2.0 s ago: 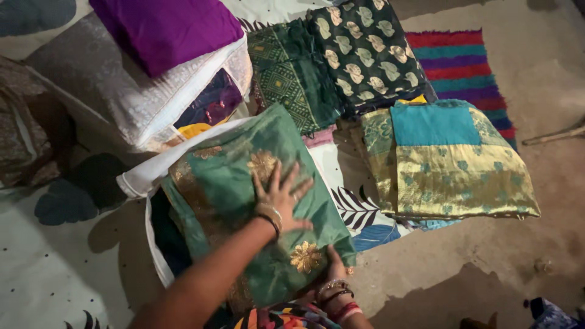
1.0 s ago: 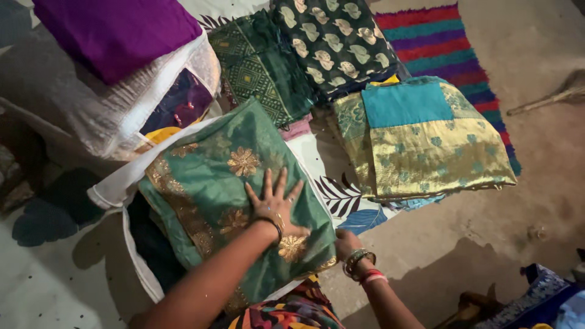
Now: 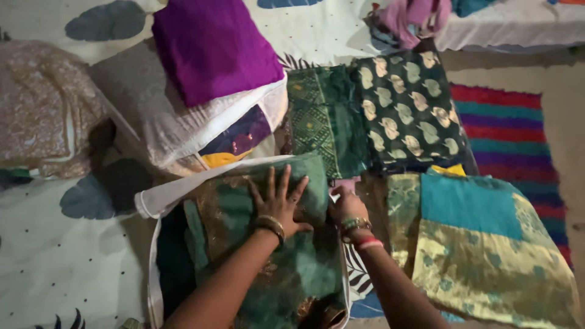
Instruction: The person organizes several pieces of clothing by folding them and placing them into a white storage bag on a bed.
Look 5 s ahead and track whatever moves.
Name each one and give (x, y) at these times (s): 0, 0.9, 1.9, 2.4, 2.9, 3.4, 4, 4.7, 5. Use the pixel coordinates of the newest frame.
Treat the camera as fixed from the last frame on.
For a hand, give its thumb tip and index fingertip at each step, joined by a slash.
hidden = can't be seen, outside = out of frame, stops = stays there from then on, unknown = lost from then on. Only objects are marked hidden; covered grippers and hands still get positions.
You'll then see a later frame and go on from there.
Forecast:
green sari with gold flowers: (263, 242) (269, 233) (277, 256) (282, 262) (269, 246) (284, 265) (272, 264) (272, 262) (280, 247)
white zippered storage bag: (245, 251) (244, 226) (259, 269) stops
left hand: (311, 233)/(305, 181) (319, 230)/(303, 197) (230, 259)/(214, 254) (238, 264)/(239, 264) (215, 255)/(225, 252) (213, 256)/(202, 249) (224, 283)/(237, 277) (220, 288)/(223, 281) (190, 273)/(186, 252)
right hand: (331, 201)/(336, 194) (310, 178)/(319, 180) (336, 231)/(340, 234) (330, 238)/(329, 233) (343, 239)/(335, 224) (340, 272)/(334, 244) (331, 276)/(334, 263) (334, 280)/(330, 258) (390, 239)/(395, 195)

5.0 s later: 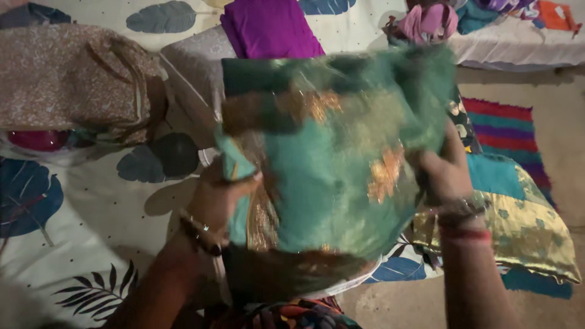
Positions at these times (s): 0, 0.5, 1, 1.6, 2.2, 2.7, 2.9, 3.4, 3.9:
green sari with gold flowers: (329, 164) (296, 190) (299, 193) (333, 193) (322, 195) (306, 195) (304, 198) (303, 200) (325, 199)
small light green folded cloth: hidden hidden hidden hidden hidden (340, 160) (375, 180) (374, 185) (283, 200)
left hand: (257, 183)/(252, 171) (248, 200)/(246, 211) (271, 205)/(259, 202) (228, 211)/(210, 206) (258, 205)/(226, 206) (368, 202)/(360, 171) (368, 215)/(359, 194) (362, 198)/(350, 189) (263, 206)/(237, 185)
right hand: (415, 156)/(419, 127) (277, 227)/(301, 189) (322, 196)/(323, 192) (446, 171)/(445, 166) (415, 188)/(413, 189) (406, 189)/(403, 192) (408, 192)/(406, 191) (405, 198)/(403, 194) (408, 193)/(408, 183)

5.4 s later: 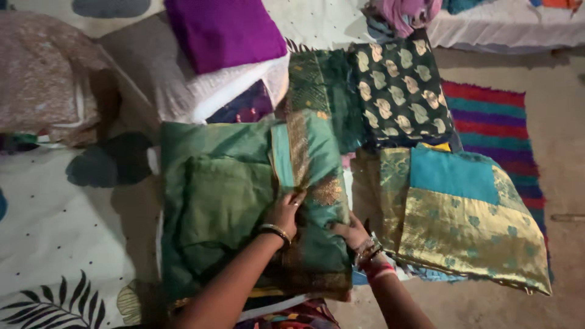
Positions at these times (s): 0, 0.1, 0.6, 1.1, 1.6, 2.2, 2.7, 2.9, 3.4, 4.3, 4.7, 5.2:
green sari with gold flowers: (283, 206) (293, 200) (242, 198) (242, 212) (292, 221) (290, 205) (293, 214) (287, 216) (284, 200) (293, 200) (299, 208) (286, 205)
white zippered storage bag: (251, 233) (251, 233) (251, 233) (251, 233) (251, 233) (241, 226) (244, 234) (242, 231) (238, 213) (245, 159) (241, 144) (243, 134)
left hand: (290, 213)/(301, 187) (300, 215)/(301, 189) (228, 193)/(232, 196) (224, 206)/(199, 201) (278, 236)/(256, 223) (281, 247)/(275, 243) (278, 252)/(236, 226) (298, 194)/(272, 151) (305, 199)/(289, 161) (309, 171)/(293, 145) (324, 163)/(315, 148) (285, 144)/(270, 137)
right hand: (333, 226)/(331, 212) (333, 224)/(335, 206) (212, 241)/(224, 207) (267, 222)/(285, 207) (319, 236)/(332, 218) (335, 290)/(327, 275) (339, 308)/(334, 296) (342, 300)/(337, 299) (300, 147)/(300, 153) (292, 112)/(288, 103) (294, 129)/(297, 123) (291, 117)/(300, 112)

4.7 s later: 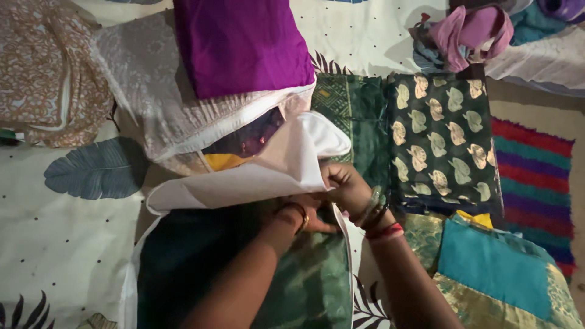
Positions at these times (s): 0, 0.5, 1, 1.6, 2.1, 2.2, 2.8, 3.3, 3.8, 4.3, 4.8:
green sari with gold flowers: (302, 279) (286, 276) (293, 283) (281, 297) (287, 279) (287, 279) (281, 270) (276, 269) (277, 301) (283, 272) (281, 281)
white zippered storage bag: (239, 256) (242, 251) (250, 253) (237, 299) (237, 262) (237, 262) (232, 266) (228, 289) (234, 279) (231, 259) (233, 270)
left hand: (342, 231)/(332, 202) (299, 198)/(282, 182) (325, 216)/(322, 199) outside/(330, 303) outside/(321, 326) outside/(323, 323) outside/(324, 317) outside outside/(295, 282) (323, 288)/(332, 242) (282, 236)/(241, 215)
right hand: (313, 195)/(319, 191) (313, 184)/(327, 182) (313, 189)/(327, 187) (328, 234)/(352, 200) (343, 303)/(334, 304) (345, 298)/(333, 297) outside outside (337, 316)/(352, 307) (344, 239)/(348, 234) (322, 216)/(333, 209)

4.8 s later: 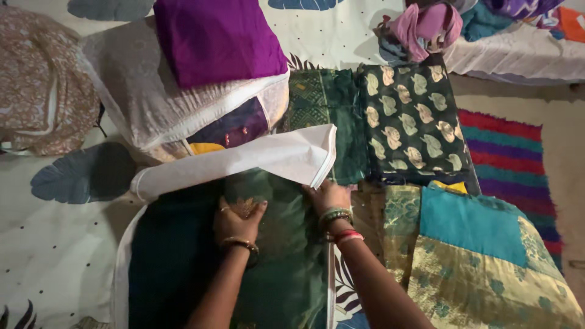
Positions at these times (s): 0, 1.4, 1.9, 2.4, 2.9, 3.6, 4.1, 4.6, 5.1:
green sari with gold flowers: (274, 256) (281, 256) (289, 264) (295, 252) (279, 268) (294, 272) stops
white zippered storage bag: (227, 247) (238, 264) (238, 264) (238, 264) (230, 264) (262, 244) stops
dark green sari with geometric border: (327, 121) (327, 121) (327, 121) (327, 121) (327, 121) (327, 121) (324, 126) (321, 120) (387, 181)
left hand: (267, 206)/(228, 194) (291, 235)/(291, 193) (285, 310)/(249, 270) (276, 315)/(246, 281) (316, 251)/(325, 235) (314, 209)/(299, 174) (297, 183)/(281, 172) (295, 184)/(293, 196) (290, 177)/(324, 174)
right hand: (304, 187)/(314, 181) (297, 227)/(314, 201) (284, 328)/(285, 268) outside/(271, 291) (318, 261)/(317, 251) (320, 193)/(315, 194) (313, 170)/(323, 172) (323, 148)/(333, 140) (393, 192)/(394, 171)

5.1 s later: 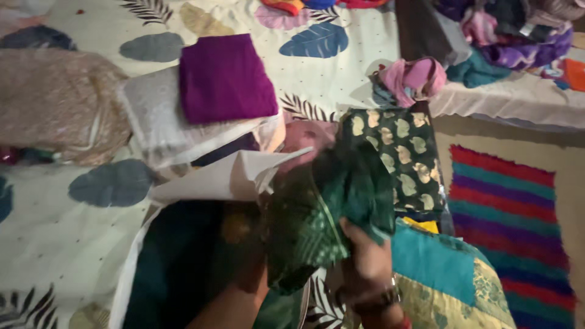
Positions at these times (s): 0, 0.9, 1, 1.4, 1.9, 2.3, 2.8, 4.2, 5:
white zippered storage bag: (208, 256) (208, 256) (208, 256) (208, 256) (208, 256) (208, 256) (208, 256) (260, 261) (257, 256)
dark green sari with geometric border: (327, 215) (198, 289) (195, 290) (193, 283) (177, 280) (161, 285) (153, 297) (167, 266) (183, 265)
left hand: (272, 204)/(303, 204) (187, 279)/(185, 272) (186, 281)/(183, 273) (183, 253)/(191, 259) (209, 230)/(199, 194) (213, 238)/(216, 240) (172, 252)/(181, 253) (179, 186)/(187, 196) (173, 170)/(184, 178)
right hand: (346, 225)/(351, 207) outside outside (264, 316)/(273, 310) (300, 248)/(296, 245) (308, 256)/(302, 252) (218, 256)/(210, 257) (175, 242)/(188, 217) (184, 208)/(195, 194)

